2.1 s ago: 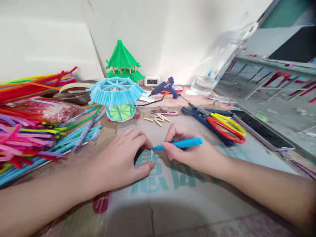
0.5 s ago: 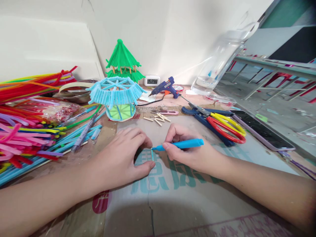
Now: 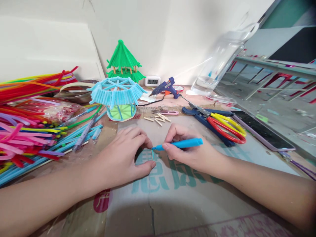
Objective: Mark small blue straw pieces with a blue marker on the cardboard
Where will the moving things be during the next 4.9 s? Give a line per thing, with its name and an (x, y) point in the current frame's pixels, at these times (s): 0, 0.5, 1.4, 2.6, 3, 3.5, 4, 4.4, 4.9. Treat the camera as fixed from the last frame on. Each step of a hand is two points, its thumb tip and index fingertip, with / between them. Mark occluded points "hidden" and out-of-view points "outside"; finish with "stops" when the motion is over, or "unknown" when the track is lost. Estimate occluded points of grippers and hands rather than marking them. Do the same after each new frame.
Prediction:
blue marker: (180, 144) (180, 143) (180, 146) (181, 147) (180, 147) (181, 150) (181, 150) (181, 147) (181, 152)
left hand: (152, 163)/(149, 151) (153, 162)/(151, 158) (154, 164)/(151, 164) (153, 165)/(150, 164) (152, 163)/(150, 152) (152, 162)/(149, 151) (152, 150)/(149, 152) stops
right hand: (160, 147)/(170, 146) (161, 147)/(171, 145) (161, 151)/(171, 147) (162, 149)/(171, 148) (161, 153)/(170, 150) (161, 155)/(171, 152) (162, 154)/(171, 153) (161, 155)/(171, 150) (161, 157)/(171, 154)

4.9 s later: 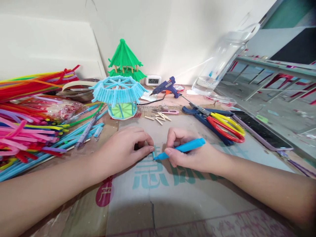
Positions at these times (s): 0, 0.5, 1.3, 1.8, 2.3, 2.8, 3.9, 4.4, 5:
blue marker: (181, 149) (183, 149) (182, 149) (181, 146) (180, 144) (180, 144) (179, 143) stops
left hand: (153, 148)/(151, 149) (154, 148)/(152, 149) (153, 148)/(150, 150) (153, 148)/(150, 150) (151, 146)/(151, 149) (154, 161)/(149, 149) stops
right hand: (161, 154)/(171, 152) (163, 155)/(173, 152) (164, 155)/(173, 152) (163, 151)/(172, 149) (162, 147)/(171, 146) stops

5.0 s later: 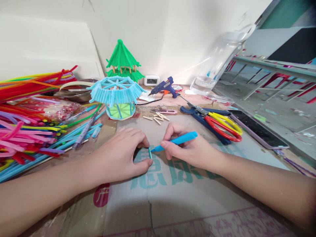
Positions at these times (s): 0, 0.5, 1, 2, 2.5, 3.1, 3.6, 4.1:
left hand: (150, 161)/(145, 150) (149, 160)/(144, 150) (150, 160)/(144, 151) (151, 148)/(146, 151) stops
right hand: (159, 147)/(168, 145) (159, 149)/(168, 146) (159, 147)/(167, 148) (159, 147)/(168, 146) (159, 159)/(168, 151) (158, 155)/(170, 148) (159, 156)/(170, 149) (159, 158)/(169, 150)

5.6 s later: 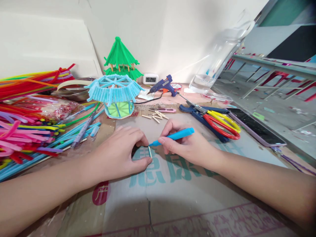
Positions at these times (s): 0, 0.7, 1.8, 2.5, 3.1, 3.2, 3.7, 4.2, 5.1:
blue marker: (173, 137) (175, 140) (175, 140) (176, 145) stops
left hand: (150, 158)/(145, 149) (150, 159)/(144, 149) (152, 147)/(143, 149) stops
right hand: (156, 142)/(165, 139) (156, 147)/(167, 142) (156, 146)/(167, 143) (158, 156)/(168, 148) (158, 157)/(168, 149) (158, 154)/(168, 147) (158, 154)/(168, 147) (157, 155)/(168, 147) (157, 157)/(166, 148)

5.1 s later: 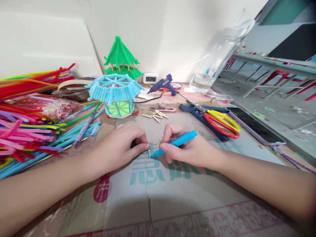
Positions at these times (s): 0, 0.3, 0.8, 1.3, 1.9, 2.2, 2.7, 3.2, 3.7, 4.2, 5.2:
blue marker: (175, 144) (175, 144) (176, 144) (175, 143) (175, 138) (176, 140) (175, 135) (175, 135) (174, 135) (175, 139) (175, 134)
left hand: (151, 145)/(144, 148) (150, 145)/(144, 147) (151, 145)/(143, 148) (149, 159)/(147, 147) (150, 158)/(147, 147) (151, 157)/(147, 146) (152, 158)/(147, 147) (152, 158)/(147, 146) (152, 157)/(149, 145) (152, 160)/(149, 146) (152, 157)/(147, 146)
right hand: (157, 155)/(166, 147) (157, 155)/(166, 147) (157, 154)/(167, 147) (158, 153)/(167, 146) (158, 141)/(166, 140) (158, 145)/(168, 141) (157, 138)/(166, 137) (157, 138)/(166, 137) (156, 138)/(167, 136) (156, 139)/(166, 139) (158, 135)/(166, 136)

